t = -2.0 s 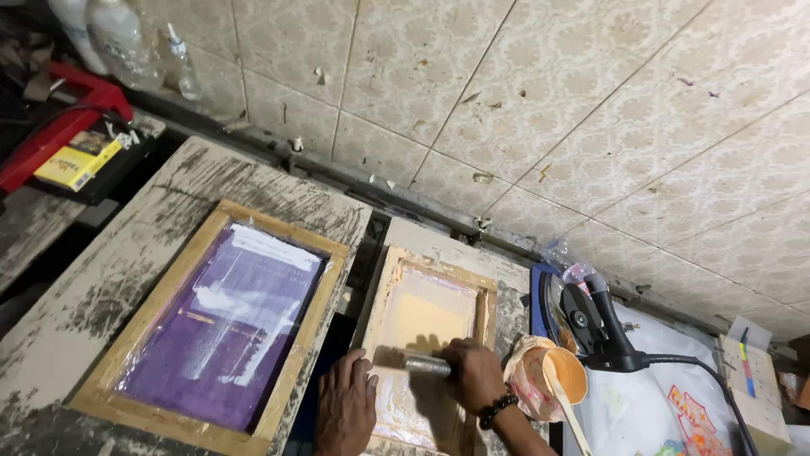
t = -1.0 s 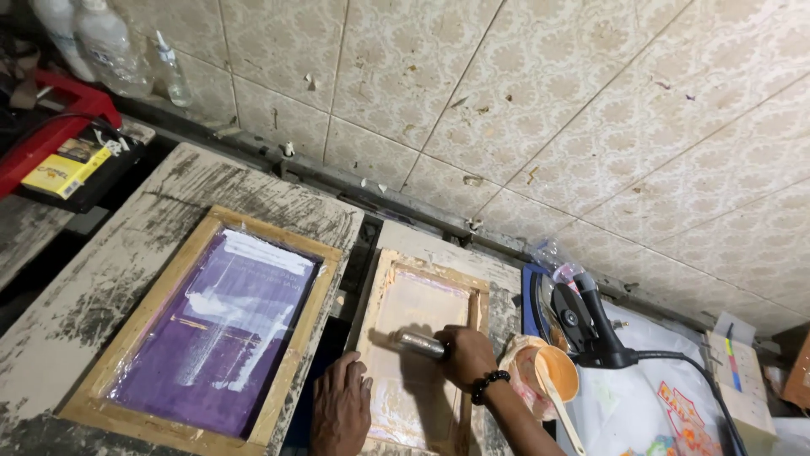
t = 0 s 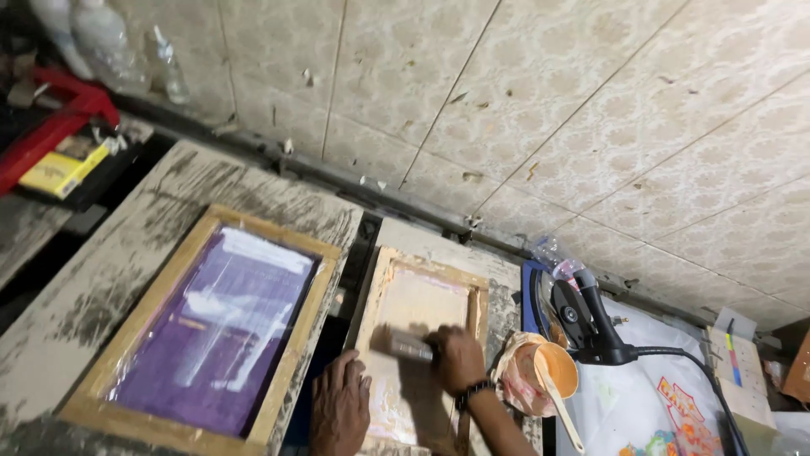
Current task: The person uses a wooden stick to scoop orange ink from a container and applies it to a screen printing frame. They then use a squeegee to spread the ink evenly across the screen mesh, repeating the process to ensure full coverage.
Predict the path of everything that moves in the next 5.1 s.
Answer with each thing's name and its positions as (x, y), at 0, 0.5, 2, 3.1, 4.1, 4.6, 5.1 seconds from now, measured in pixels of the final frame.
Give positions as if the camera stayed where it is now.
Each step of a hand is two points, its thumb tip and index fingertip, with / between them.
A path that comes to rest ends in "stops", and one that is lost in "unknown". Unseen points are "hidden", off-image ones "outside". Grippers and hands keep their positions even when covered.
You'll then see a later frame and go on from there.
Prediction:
dark squeegee with ink-covered blade: (411, 348) (416, 323) (462, 356) (420, 378) (435, 365) (424, 369) (432, 388)
flat wooden stick: (558, 402) (558, 402) (558, 402) (558, 402) (543, 428) (532, 445) (544, 427)
left hand: (366, 380)/(365, 374) (366, 381)/(365, 373) (365, 383)/(362, 375) (400, 356)/(396, 350) (435, 331)/(384, 306) (429, 337)/(378, 316) (437, 350)/(388, 320)
right hand: (434, 342)/(423, 340) (428, 327)/(426, 316) (456, 360)/(497, 347) (597, 436)/(606, 431) unknown

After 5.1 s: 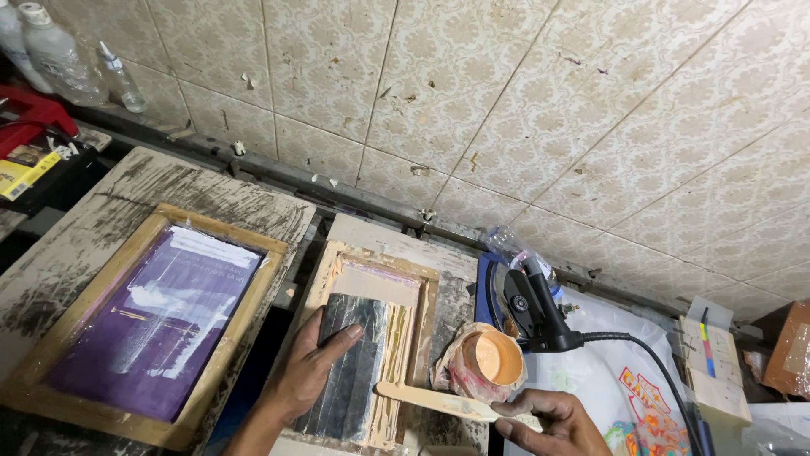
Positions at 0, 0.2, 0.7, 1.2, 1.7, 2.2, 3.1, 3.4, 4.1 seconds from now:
dark squeegee with ink-covered blade: (354, 370) (352, 380) (333, 384) (288, 391) (280, 380) (272, 367) (310, 364) (300, 382) (298, 381)
flat wooden stick: (456, 405) (461, 378) (457, 336) (400, 335) (372, 341) (419, 354) (444, 358) (428, 357) (423, 365)
left hand: (353, 331)/(320, 306) (350, 338)/(316, 311) (320, 355)/(328, 331) (267, 369)/(281, 352) unknown
right hand: (500, 426)/(488, 410) (503, 398)/(502, 400) (490, 357)/(486, 351) (408, 356)/(415, 358) (380, 374)/(381, 352) (414, 398)/(411, 369) (467, 392)/(451, 390) (456, 390)/(443, 399) (454, 401)/(440, 404)

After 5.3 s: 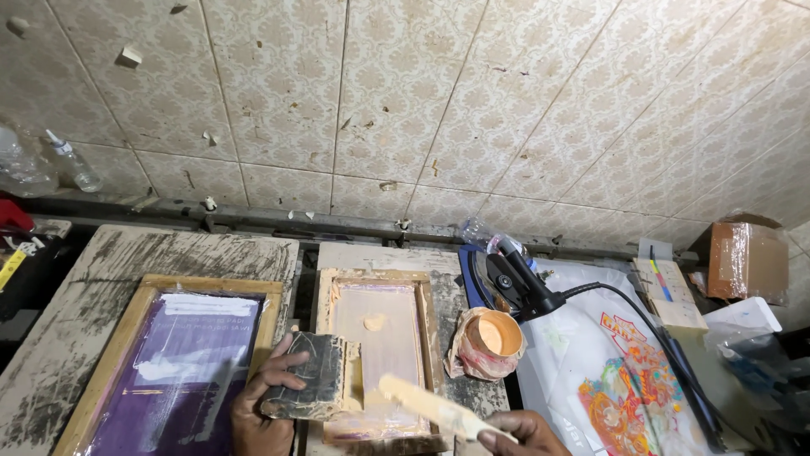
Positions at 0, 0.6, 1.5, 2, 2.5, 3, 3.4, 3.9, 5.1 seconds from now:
dark squeegee with ink-covered blade: (310, 377) (303, 388) (342, 377) (346, 384) (374, 350) (366, 290) (368, 287) (378, 295) (380, 368)
flat wooden stick: (445, 412) (399, 345) (525, 348) (503, 356) stops
left hand: (295, 411)/(300, 393) (285, 434)/(291, 401) (323, 399)/(314, 375) (330, 377)/(298, 376) (344, 377)/(337, 384) (342, 393)/(341, 386) (340, 391)/(339, 384) (340, 384)/(339, 381) (328, 374)/(330, 380)
right hand: (479, 423)/(469, 431) (410, 382)/(411, 352) (542, 371)/(542, 377) (403, 399)/(403, 357) (397, 358)/(384, 352) (391, 290)/(388, 291) (408, 289)/(392, 286) (397, 292)/(389, 288) (405, 372)/(400, 376)

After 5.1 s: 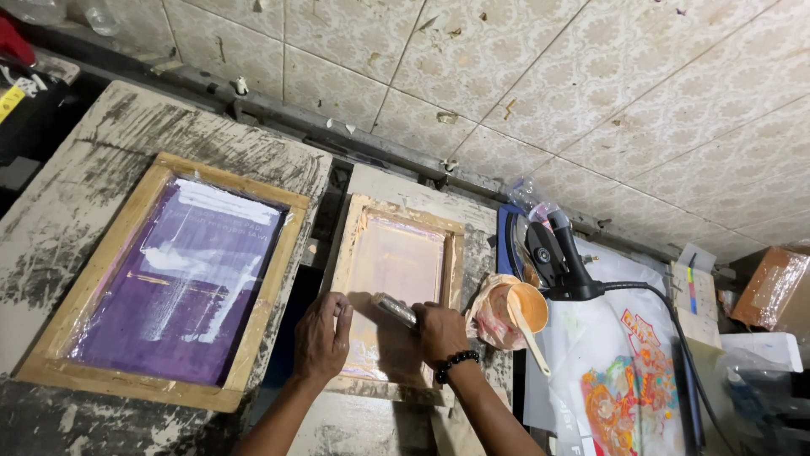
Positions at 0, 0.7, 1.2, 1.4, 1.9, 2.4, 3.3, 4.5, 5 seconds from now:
dark squeegee with ink-covered blade: (396, 310) (380, 309) (377, 291) (381, 291) (430, 308) (420, 304) (385, 308) (388, 315) (394, 318)
flat wooden stick: (528, 334) (528, 334) (528, 334) (528, 334) (528, 334) (528, 334) (528, 332) (544, 304) (479, 286)
left hand: (348, 308)/(347, 313) (340, 311)/(342, 316) (329, 311)/(332, 317) (326, 311)/(328, 315) (356, 351)/(347, 355) (409, 344)/(403, 334) (356, 300)/(358, 301) (377, 288)/(379, 282) (399, 282)/(363, 273)
right hand: (421, 320)/(415, 323) (387, 337)/(391, 332) (363, 318)/(374, 317) (362, 307)/(370, 307) (425, 302)/(463, 316) (437, 306)/(422, 299) (533, 366)/(538, 352) (588, 354)/(576, 355) (532, 316)/(526, 319)

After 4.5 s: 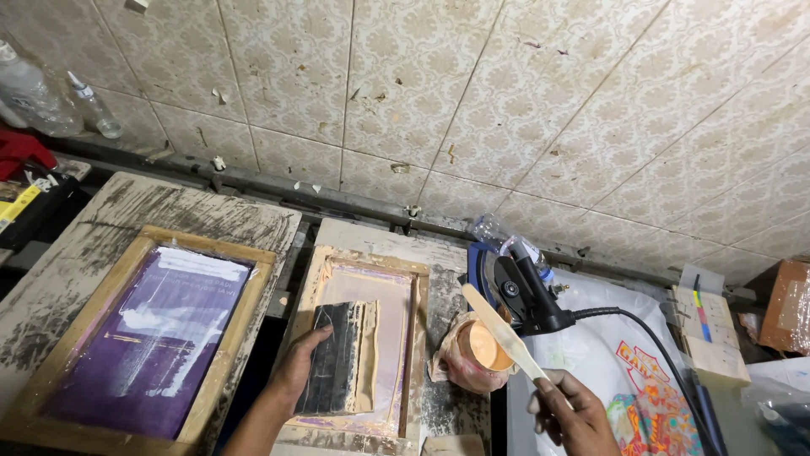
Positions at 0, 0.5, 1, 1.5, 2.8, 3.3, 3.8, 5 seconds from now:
dark squeegee with ink-covered blade: (339, 357) (345, 360) (345, 358) (345, 358) (331, 342) (322, 334) (318, 338) (330, 347)
flat wooden stick: (508, 337) (434, 322) (431, 321) (431, 320) (407, 386) (431, 352) (380, 332) (404, 316)
left hand: (323, 329)/(334, 325) (342, 322)/(320, 318) (339, 320)/(322, 318) (341, 321)/(321, 319) (324, 306)/(300, 307) (313, 299)/(290, 302) (308, 305)/(294, 304) (321, 318)/(329, 310)
right hand: (539, 384)/(529, 387) (465, 345)/(466, 350) (460, 340)/(461, 343) (463, 342)/(473, 355) (446, 400)/(447, 400) (456, 373)/(455, 386) (387, 381)/(394, 347) (429, 350)/(425, 366)

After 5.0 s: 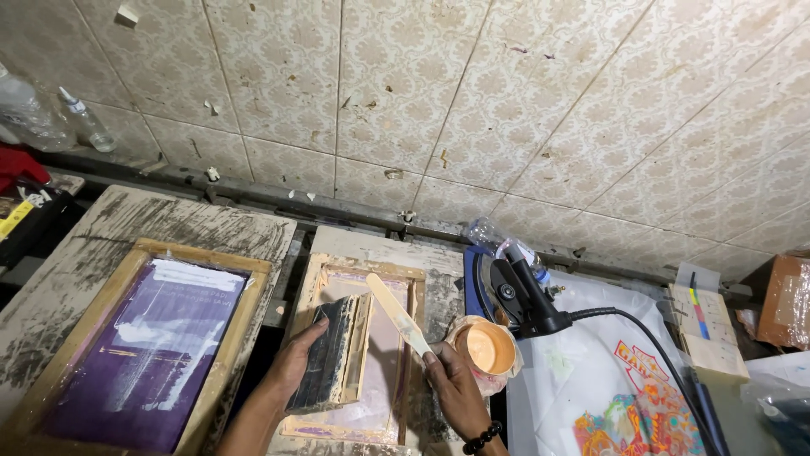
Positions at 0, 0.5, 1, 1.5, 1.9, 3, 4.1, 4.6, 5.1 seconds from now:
dark squeegee with ink-covered blade: (329, 353) (327, 356) (327, 354) (311, 350) (308, 351) (324, 351) (317, 352) stops
flat wooden stick: (402, 320) (393, 342) (375, 394) (416, 366) (399, 344) (416, 342) (384, 375) (407, 380) (373, 364)
left hand: (319, 325)/(327, 316) (317, 331)/(324, 320) (318, 332)/(322, 319) (297, 328)/(304, 319) (290, 329)/(300, 319) (306, 329)/(318, 317) (303, 332)/(316, 321) (297, 328)/(308, 318) (297, 323)/(304, 313)
right hand: (428, 354)/(424, 370) (423, 375)/(408, 379) (410, 420)/(402, 429) (445, 400)/(441, 416) (411, 381)/(405, 376) (438, 378)/(427, 380) (409, 408)/(394, 401) (435, 425)/(428, 434) (391, 388)/(384, 363)

